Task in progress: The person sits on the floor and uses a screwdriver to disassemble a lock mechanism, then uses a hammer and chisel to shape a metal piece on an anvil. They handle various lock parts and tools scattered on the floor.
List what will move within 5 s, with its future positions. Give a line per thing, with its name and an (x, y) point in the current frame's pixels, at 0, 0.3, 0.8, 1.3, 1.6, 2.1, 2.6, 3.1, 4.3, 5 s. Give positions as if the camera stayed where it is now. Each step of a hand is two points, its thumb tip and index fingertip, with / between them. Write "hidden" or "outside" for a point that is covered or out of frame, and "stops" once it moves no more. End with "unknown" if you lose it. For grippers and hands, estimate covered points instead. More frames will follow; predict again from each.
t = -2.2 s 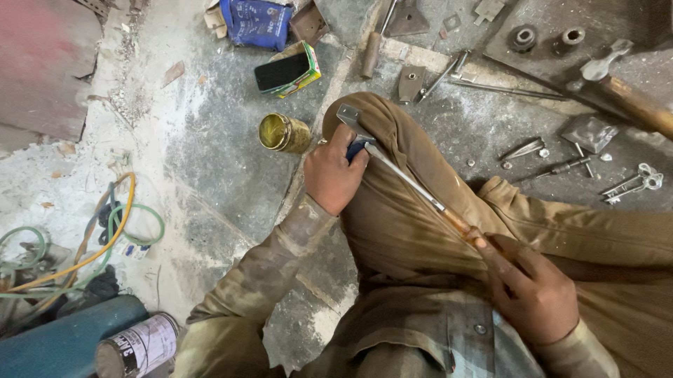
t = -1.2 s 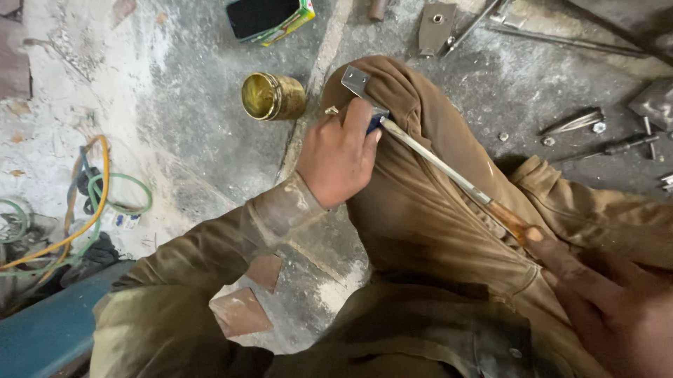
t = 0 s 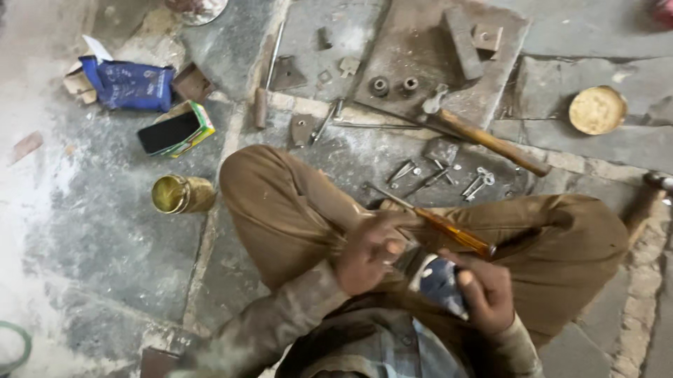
dark blue lock: (437, 281) (417, 302) (431, 224) (401, 151) (411, 152) (415, 151) (417, 148) (424, 146) (317, 7) (294, 10)
bunch of silver keys: (478, 184) (478, 184) (478, 184) (474, 176) (472, 172) (431, 169) (432, 170) (438, 171) (323, 27) (299, 6)
left hand: (409, 243)/(415, 232) (410, 269)/(430, 261) (427, 228)/(437, 193) (402, 179)/(400, 125) (405, 181)/(408, 124) (412, 181)/(415, 126) (419, 172)/(394, 110) (421, 175)/(406, 112) (320, 19)/(303, 6) (263, 4)/(260, 5)
right hand: (457, 275)/(442, 255) (439, 294)/(417, 276) (483, 184)/(473, 173) (488, 179)/(481, 178) (477, 178)/(483, 170) (434, 179)/(433, 176) (450, 182)/(438, 175) (440, 183)/(454, 200) (436, 132)/(436, 110) (436, 135)/(434, 128)

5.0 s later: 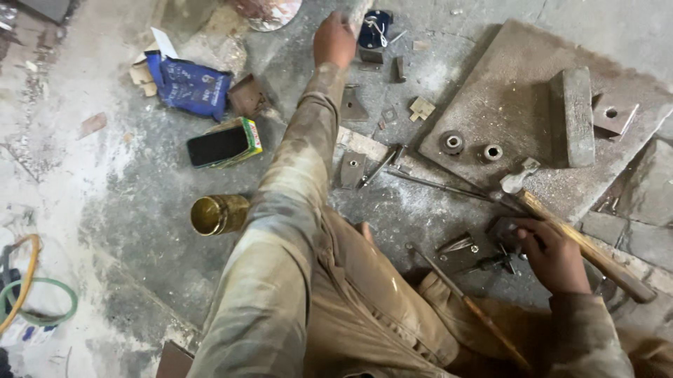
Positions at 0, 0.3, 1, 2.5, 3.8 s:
open jar of yellow grease: (219, 214) (219, 214) (219, 214) (446, 228) (423, 255)
tapered metal plate with bushing: (352, 169) (352, 169) (352, 169) hidden (504, 356)
left hand: (354, 20)/(350, 20) (294, 77)/(293, 65) (256, 228)/(212, 246) (424, 239)/(465, 192) (513, 286)/(504, 268)
right hand: (519, 228)/(519, 217) (527, 244)/(530, 230) (543, 331)/(555, 308) (548, 320)/(559, 297) outside/(557, 369)

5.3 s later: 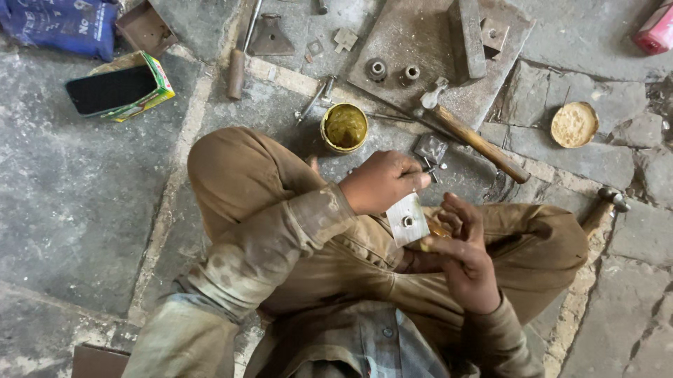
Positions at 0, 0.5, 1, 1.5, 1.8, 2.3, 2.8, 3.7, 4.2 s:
tapered metal plate with bushing: (406, 218) (406, 214) (408, 206) (423, 196) (416, 199) (408, 216) (408, 222) (407, 204) (404, 203)
left hand: (428, 180)/(403, 189) (421, 172)/(404, 179) (422, 165)/(408, 170) (425, 158)/(410, 169) (423, 155)/(407, 168) (426, 167)/(417, 181) (427, 173)/(413, 187) (417, 160)/(403, 176) (412, 158)/(397, 169)
right hand: (432, 249)/(423, 243) (429, 232)/(413, 235) (445, 226)/(425, 212) (435, 233)/(414, 200) (427, 231)/(411, 240) (435, 207)/(410, 202) (440, 200)/(400, 212) (463, 227)/(440, 220) (422, 233)/(411, 223)

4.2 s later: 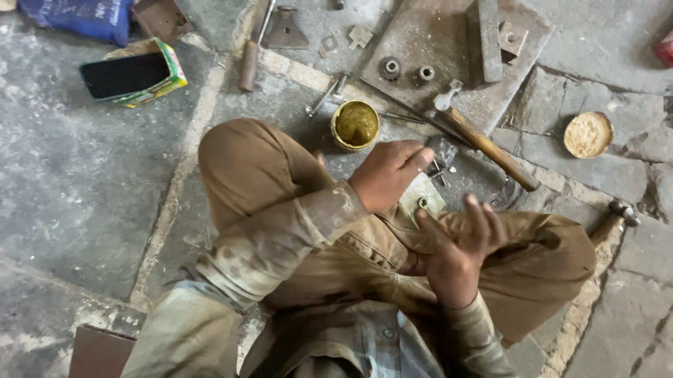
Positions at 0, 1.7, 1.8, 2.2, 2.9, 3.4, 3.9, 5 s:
tapered metal plate with bushing: (421, 200) (289, 100) stops
U-shaped metal bracket with hole: (512, 40) (512, 40) (512, 40) (512, 40) (512, 40) (522, 30) (528, 204) (429, 207)
left hand: (432, 154)/(414, 164) (182, 60)/(171, 38) (240, 82)/(227, 52) (331, 28)/(331, 7) (315, 73)/(334, 41) (481, 44)/outside (497, 210)/(522, 190) (405, 166)/(451, 188)

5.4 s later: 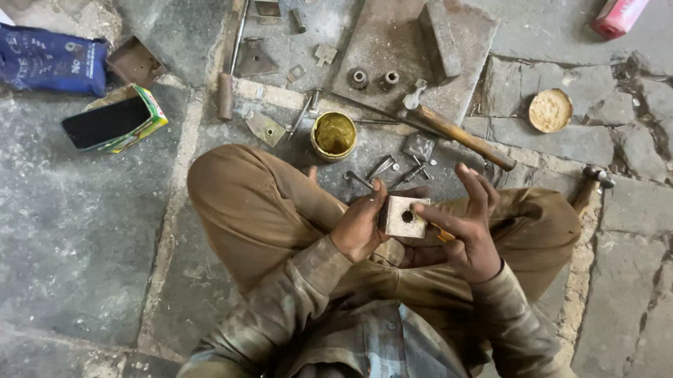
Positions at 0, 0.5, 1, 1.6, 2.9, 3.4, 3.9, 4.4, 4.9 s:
U-shaped metal bracket with hole: (406, 216) (405, 206) (409, 214) (405, 211) (413, 216) (408, 211) (415, 225) (366, 211) (258, 180)
left hand: (374, 179)/(423, 193) (368, 178)/(416, 177) (376, 183)/(419, 183) (369, 180)/(419, 186) (375, 188)/(420, 185) (365, 180)/(419, 181) (432, 260)/(427, 179) (376, 230)/(342, 166) (321, 192)/(228, 148)
right hand: (449, 237)/(420, 215) (421, 263)/(399, 228) (421, 242)/(407, 208) (444, 251)/(408, 233) (424, 244)/(402, 214) (450, 245)/(413, 235) (426, 250)/(478, 190) (395, 229)/(426, 158) (346, 128)/(339, 128)

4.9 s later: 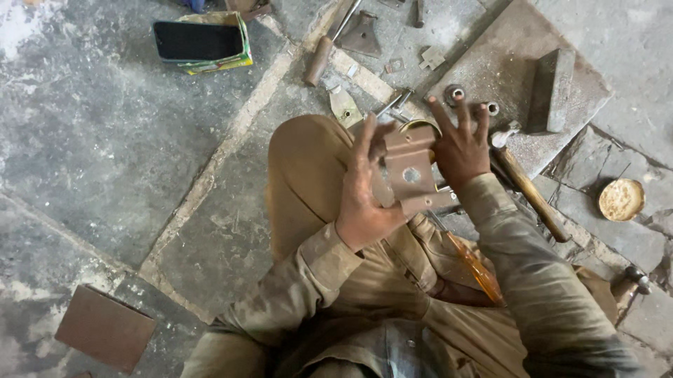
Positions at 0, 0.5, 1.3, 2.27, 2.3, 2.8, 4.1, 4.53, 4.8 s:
U-shaped metal bracket with hole: (410, 173) (457, 236) (455, 255) (453, 258) (452, 258) (454, 263) (454, 249) (458, 240) (453, 233)
left hand: (432, 206)/(370, 120) (451, 268)/(453, 172) (445, 287)/(457, 190) (440, 288)/(465, 194) (439, 288)/(465, 195) (436, 283)/(466, 200) (449, 281)/(452, 178) (450, 277)/(449, 174) (447, 266)/(444, 173)
right hand: (436, 143)/(428, 139) (483, 249)/(484, 242) (448, 255)/(442, 241) (456, 247)/(434, 244) (468, 244)/(439, 240) (451, 252)/(442, 243) (455, 284)/(497, 266) (469, 269)/(479, 254) (479, 254)/(459, 240)

